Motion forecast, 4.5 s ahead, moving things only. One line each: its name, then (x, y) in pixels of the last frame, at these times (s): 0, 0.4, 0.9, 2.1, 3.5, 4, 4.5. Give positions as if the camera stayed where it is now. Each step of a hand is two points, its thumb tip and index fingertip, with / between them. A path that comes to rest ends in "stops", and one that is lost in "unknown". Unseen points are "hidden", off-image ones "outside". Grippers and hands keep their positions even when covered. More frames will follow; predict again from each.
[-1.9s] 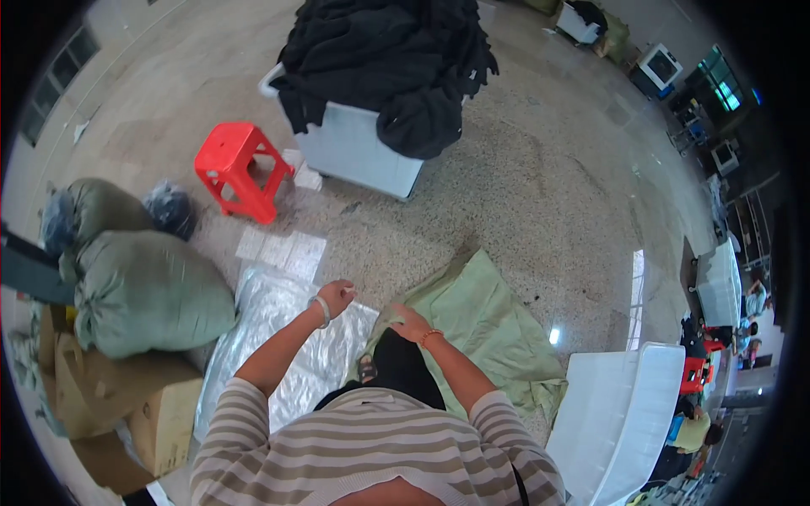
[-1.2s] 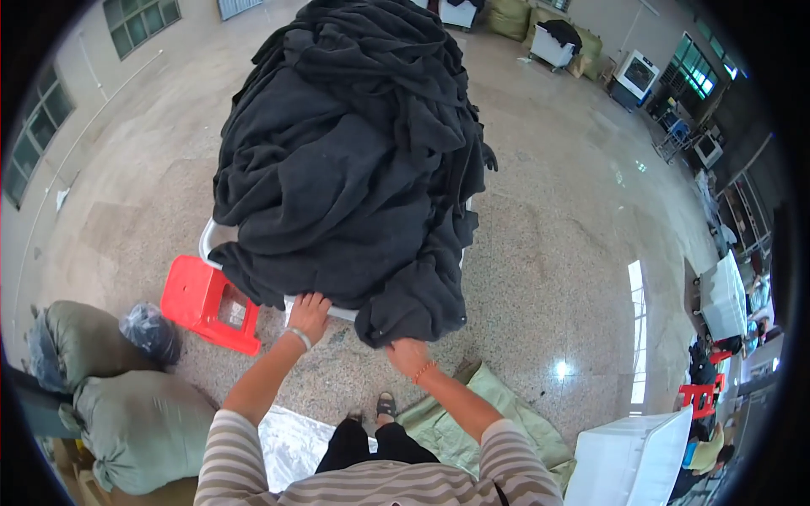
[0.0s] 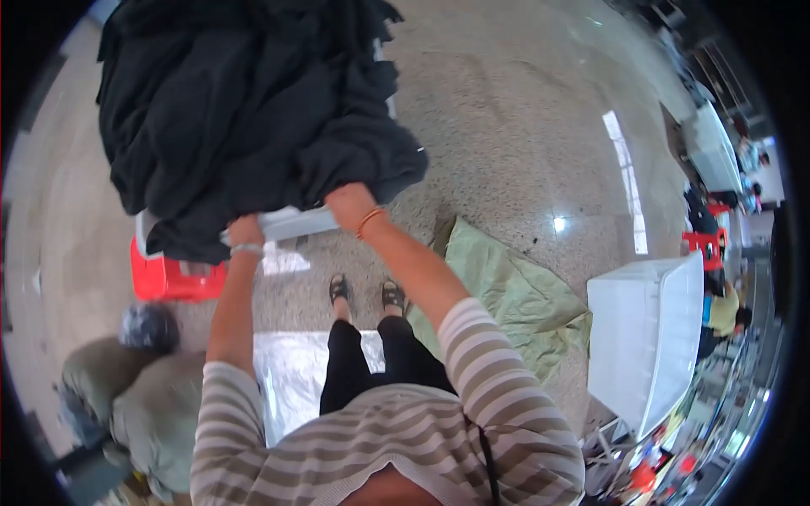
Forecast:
white wheeled bin of dark garments: (253, 120) (291, 222) (366, 352) (460, 502) outside outside outside
left hand: (253, 224)/(254, 216) (322, 275)/(322, 253) (387, 346)/(390, 328) (421, 465)/(425, 454) outside outside outside
right hand: (334, 205)/(334, 206) (422, 241)/(421, 235) (476, 307)/(477, 299) (502, 445)/(501, 442) outside outside outside

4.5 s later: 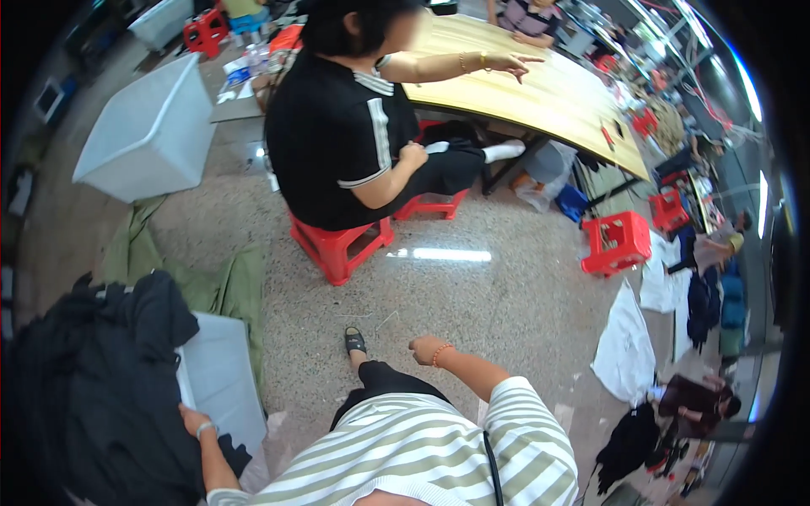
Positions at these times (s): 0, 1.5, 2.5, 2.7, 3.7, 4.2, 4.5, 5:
white wheeled bin of dark garments: (139, 392) (240, 408) (354, 395) (369, 393) (447, 330) (459, 324) (472, 306) (505, 311)
left hand: (188, 410)/(181, 404) (376, 421)/(367, 419) (540, 332)/(535, 333) (558, 319)/(553, 320) (588, 241)/(582, 239) (594, 229)/(588, 225) (610, 207)/(601, 207) (675, 239)/(703, 208)
right hand: (418, 356)/(414, 352) (544, 287)/(538, 285) (551, 277)/(537, 280) (558, 270)/(546, 276) (575, 202)/(574, 209) (579, 191)/(576, 198) (578, 184)/(575, 190) (591, 148)/(586, 147)

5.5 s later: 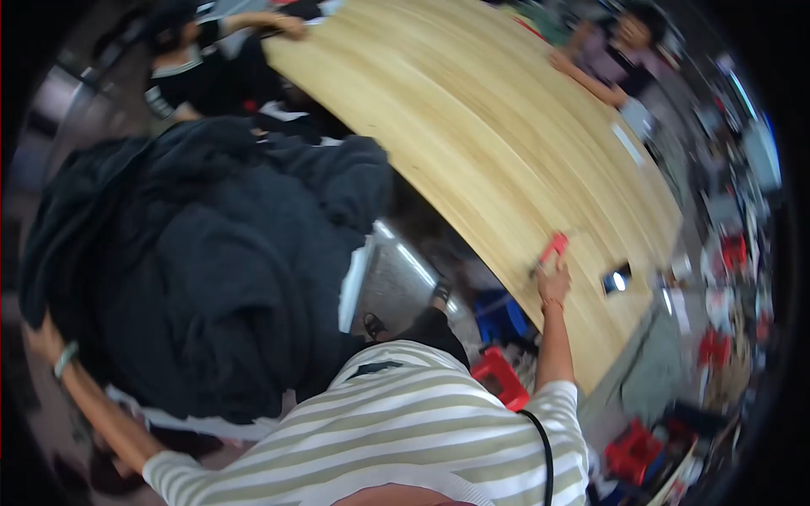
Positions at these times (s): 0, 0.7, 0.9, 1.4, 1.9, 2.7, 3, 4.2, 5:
red air blow gun: (554, 248) (513, 199) (458, 202) (315, 301) (472, 138) (607, 20) (566, 110) (559, 158) (588, 177)
bundle of dark gray cardigans: (127, 228) (132, 308) (132, 308) (187, 283) (327, 218) (499, 118) (481, 158) stops
left hand: (44, 299)/(31, 296) (338, 368)/(331, 325) (67, 297)/(37, 273) (98, 305)/(103, 288) (250, 256)/(240, 211) (454, 100)/(450, 103) (436, 145)/(392, 148) (410, 90)/(417, 79) (405, 78)/(409, 74)
right hand: (538, 268)/(564, 258) (502, 213)/(502, 214) (450, 229)/(449, 242) (330, 353)/(323, 329) (404, 244)/(388, 223) (579, 34)/(595, 38) (542, 128)/(559, 132) (545, 168)/(554, 170) (573, 188)/(573, 182)

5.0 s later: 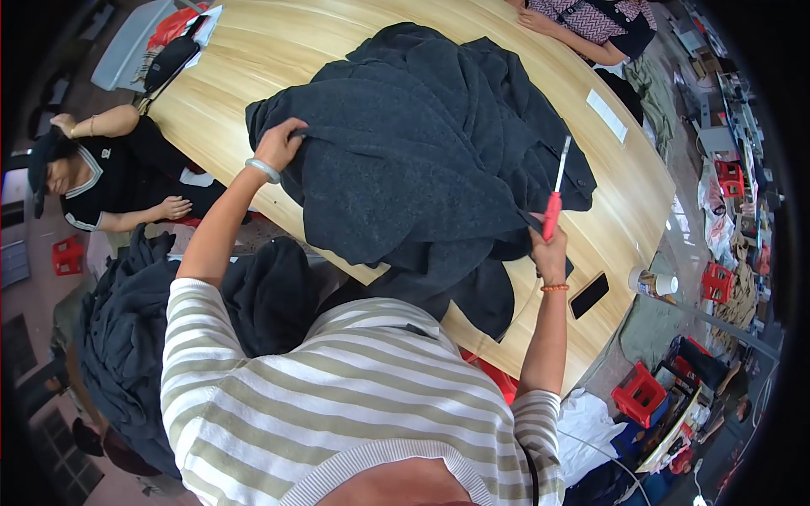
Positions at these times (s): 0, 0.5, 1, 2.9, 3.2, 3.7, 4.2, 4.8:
red air blow gun: (552, 214) (690, 201) (658, 200) (565, 188) (526, 224) (579, 84) (512, 181) (618, 115)
dark gray buttoned cardigan: (399, 164) (441, 100) (429, 76) (438, 149) (414, 163) (409, 152) (458, 126) (503, 96)
right hand: (531, 229)/(532, 218) (653, 190)/(657, 179) (626, 204)/(633, 188) (538, 191)/(552, 187) (490, 243)/(502, 221) (572, 112)/(580, 103) (486, 183)/(493, 186) (577, 128)/(599, 114)

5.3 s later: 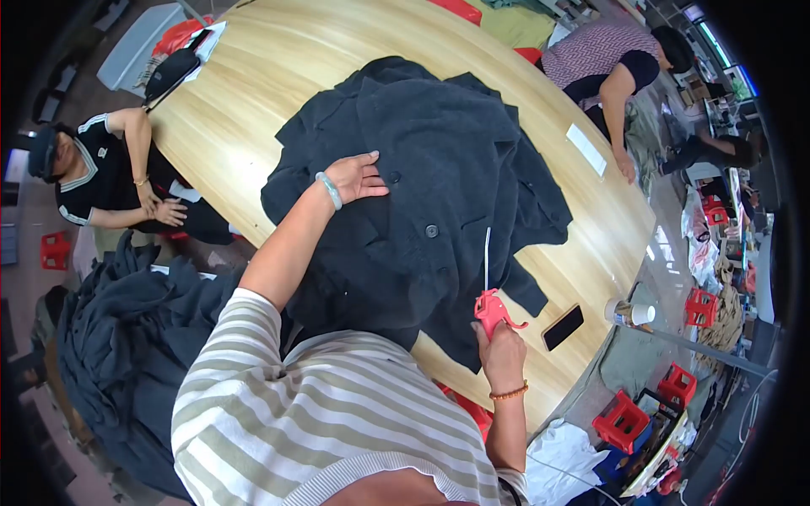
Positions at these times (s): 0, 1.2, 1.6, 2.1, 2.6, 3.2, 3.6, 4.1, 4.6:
red air blow gun: (491, 311) (444, 256) (480, 311) (480, 314) (476, 347) (485, 338) (489, 334) (502, 300) (429, 234)
dark gray buttoned cardigan: (418, 190) (418, 170) (422, 185) (425, 188) (430, 207) (434, 199) (438, 176) hidden hidden
left hand: (378, 152)/(384, 158) (377, 151)/(391, 161) (426, 228)/(419, 221) (414, 218)/(414, 229) (431, 259)/(430, 267) (455, 200)/(453, 136) (475, 140)/(474, 116) unknown
right hand: (473, 327)/(496, 331) (441, 273)/(450, 254) (475, 322)/(482, 302) (474, 329)/(482, 307) (473, 361)/(484, 344) unknown

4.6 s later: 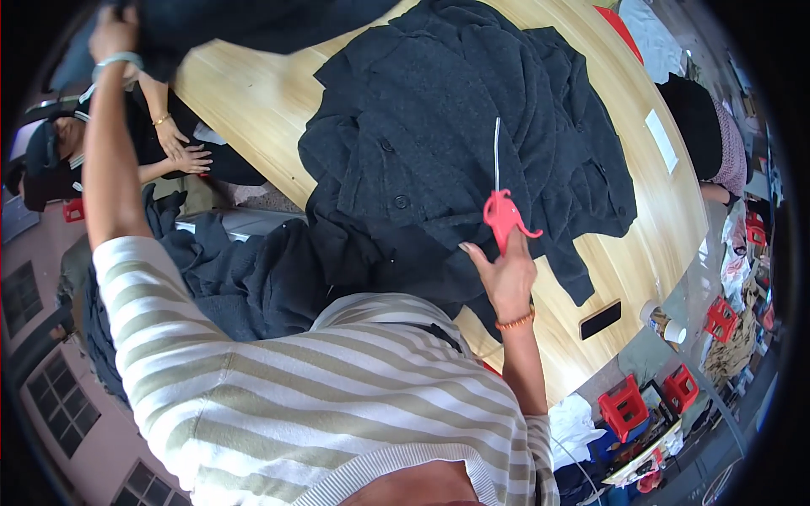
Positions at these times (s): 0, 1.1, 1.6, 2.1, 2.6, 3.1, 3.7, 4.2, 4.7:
red air blow gun: (504, 219) (535, 169) (652, 130) (541, 281) (520, 281) (505, 279) (493, 306) (535, 291) (599, 214)
dark gray buttoned cardigan: (443, 152) (464, 184) (481, 163) (488, 172) (486, 163) (483, 171) (492, 173) (569, 123) (618, 89)
right hand: (476, 243)/(503, 230) (515, 198)/(542, 184) (631, 145)/(645, 157) (531, 289)/(553, 277) (508, 295)/(524, 288) (496, 294)/(513, 286) (486, 324)/(502, 312) (528, 302)/(541, 294) (590, 226)/(603, 224)

